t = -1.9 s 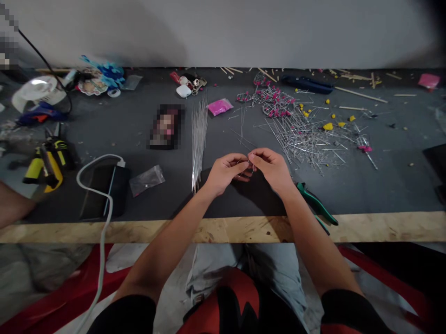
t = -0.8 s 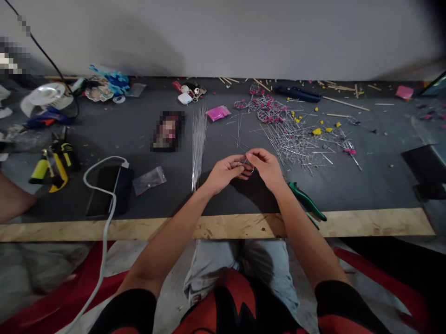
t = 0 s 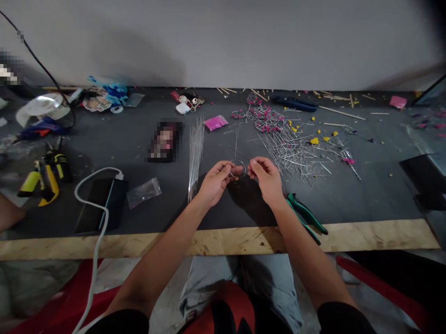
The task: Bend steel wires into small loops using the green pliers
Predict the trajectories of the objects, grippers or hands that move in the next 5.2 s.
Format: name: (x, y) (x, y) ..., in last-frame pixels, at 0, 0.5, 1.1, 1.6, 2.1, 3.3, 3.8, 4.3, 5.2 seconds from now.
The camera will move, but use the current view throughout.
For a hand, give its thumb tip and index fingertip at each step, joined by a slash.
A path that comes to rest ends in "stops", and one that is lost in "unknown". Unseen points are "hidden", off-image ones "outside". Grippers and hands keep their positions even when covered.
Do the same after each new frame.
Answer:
curved steel wire loop: (240, 170) (237, 171) (240, 180) (242, 174) (240, 174) (241, 175) (243, 175) (243, 176) (240, 166)
left hand: (232, 166)/(232, 166) (241, 180)/(238, 167) (242, 186)/(235, 178) (240, 175)/(242, 170) (236, 170)/(239, 170) (243, 185)/(245, 169) (244, 185)/(244, 172) (243, 183)/(246, 170) (236, 168)/(235, 168)
right hand: (253, 162)/(251, 162) (245, 168)/(243, 169) (242, 173)/(241, 174) (248, 167)/(246, 168) (247, 166)/(246, 169) (246, 168)/(244, 168) (249, 166)/(248, 167) (248, 166)/(248, 168) (251, 163)/(251, 159)

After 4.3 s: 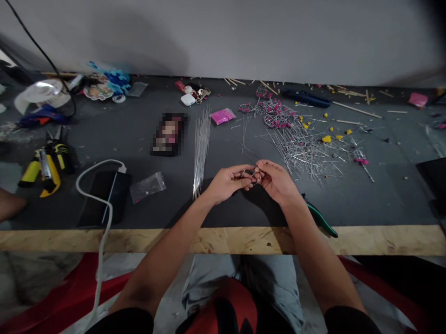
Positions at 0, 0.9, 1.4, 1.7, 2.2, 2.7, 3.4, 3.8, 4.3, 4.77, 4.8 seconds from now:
curved steel wire loop: (252, 173) (249, 164) (250, 163) (249, 162) (248, 163) (243, 166) (245, 169) (242, 171) (239, 175) (248, 164) (248, 164)
left hand: (252, 181)/(255, 168) (245, 166)/(244, 166) (244, 167)/(245, 164) (243, 166)/(243, 163) (242, 166)/(242, 165) (237, 166)/(237, 165) (240, 170)/(243, 170) (237, 169)/(238, 169) (233, 171)/(232, 171) (242, 166)/(242, 165) (242, 167)/(242, 165)
right hand: (258, 163)/(257, 165) (261, 160)/(261, 157) (259, 162)/(261, 160) (257, 162)/(259, 158) (255, 164)/(254, 159) (251, 168)/(251, 166) (250, 171)/(252, 171) (250, 176)/(247, 175) (248, 178)/(245, 181) (257, 163)/(255, 162) (257, 164)/(255, 162)

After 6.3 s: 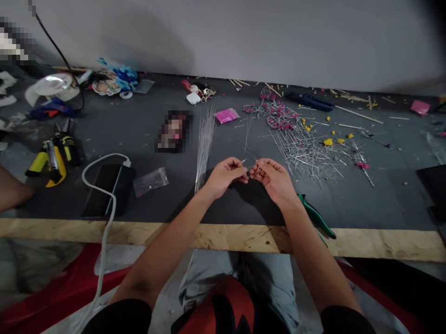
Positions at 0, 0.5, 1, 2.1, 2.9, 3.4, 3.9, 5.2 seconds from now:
left hand: (248, 169)/(242, 168) (251, 172)/(254, 164) (249, 168)/(253, 168) (251, 175)/(254, 161) (247, 167)/(244, 159) (246, 163)/(247, 163) stops
right hand: (259, 163)/(258, 164) (255, 167)/(252, 170) (254, 170)/(251, 174) (259, 164)/(257, 167) (259, 163)/(258, 162) (260, 163)/(259, 162) (257, 165)/(255, 162) (250, 168)/(249, 165)

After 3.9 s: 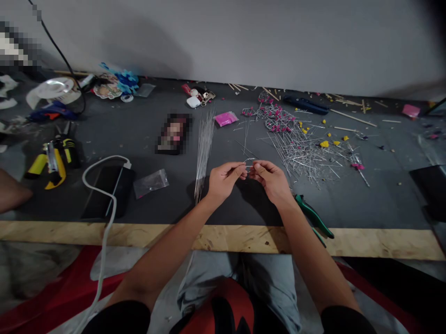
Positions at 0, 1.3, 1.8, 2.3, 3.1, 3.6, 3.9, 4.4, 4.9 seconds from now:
left hand: (244, 167)/(245, 165) (240, 168)/(244, 166) (243, 168)/(245, 166) (246, 176)/(252, 172) (241, 166)/(242, 167) (237, 160)/(236, 162) (241, 165)/(243, 167) (243, 171)/(247, 171) (237, 161)/(234, 165)
right hand: (256, 166)/(254, 163) (249, 169)/(248, 166) (249, 169)/(249, 169) (250, 167)/(249, 167) (248, 168)/(247, 169) (250, 168)/(249, 169) (250, 168)/(251, 170) (248, 174)/(246, 174) (245, 175)/(243, 176)

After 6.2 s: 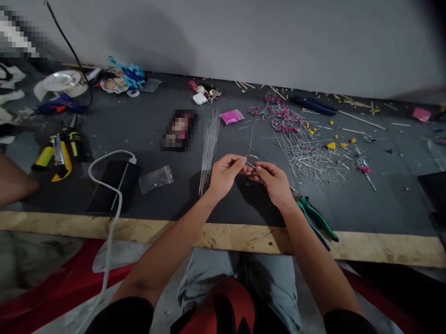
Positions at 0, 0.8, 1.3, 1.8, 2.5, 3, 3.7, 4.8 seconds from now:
curved steel wire loop: (251, 163) (254, 166) (251, 163) (259, 169) (254, 167) stops
left hand: (246, 160)/(245, 162) (251, 166)/(252, 167) (245, 159)/(244, 162) (254, 177)/(259, 173) (249, 166)/(250, 165) (250, 165)/(250, 166) (247, 161)/(247, 163) (246, 162)/(247, 161)

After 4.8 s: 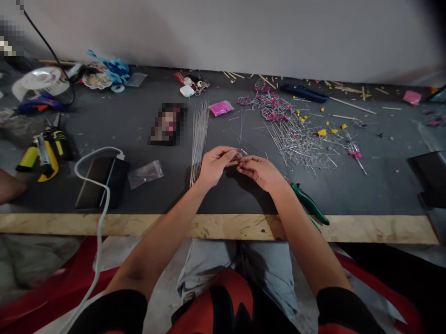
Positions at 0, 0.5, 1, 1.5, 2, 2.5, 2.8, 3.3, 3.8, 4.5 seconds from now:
curved steel wire loop: (240, 156) (240, 156) (239, 155) (239, 156) (258, 175) (271, 192) (270, 192) (270, 195) (270, 193) (248, 169)
green-handled pliers: (305, 199) (305, 199) (305, 199) (305, 199) (296, 199) (300, 246) (295, 245) (293, 247) (289, 239) (297, 210)
left hand: (235, 151)/(236, 151) (234, 151)/(235, 151) (233, 149)/(233, 150) (233, 148)/(233, 152) (252, 166)/(251, 169) (266, 181)/(263, 185) (265, 181)/(263, 186) (264, 185)/(263, 190) (265, 183)/(262, 189) (237, 163)/(237, 165)
right hand: (242, 164)/(242, 160) (241, 165)/(242, 162) (239, 165)/(240, 162) (295, 177)/(295, 169) (296, 209)/(301, 210) (304, 273)/(285, 242) (299, 271)/(281, 248) (299, 275)/(281, 247) (294, 263)/(286, 254) (299, 224)/(299, 224)

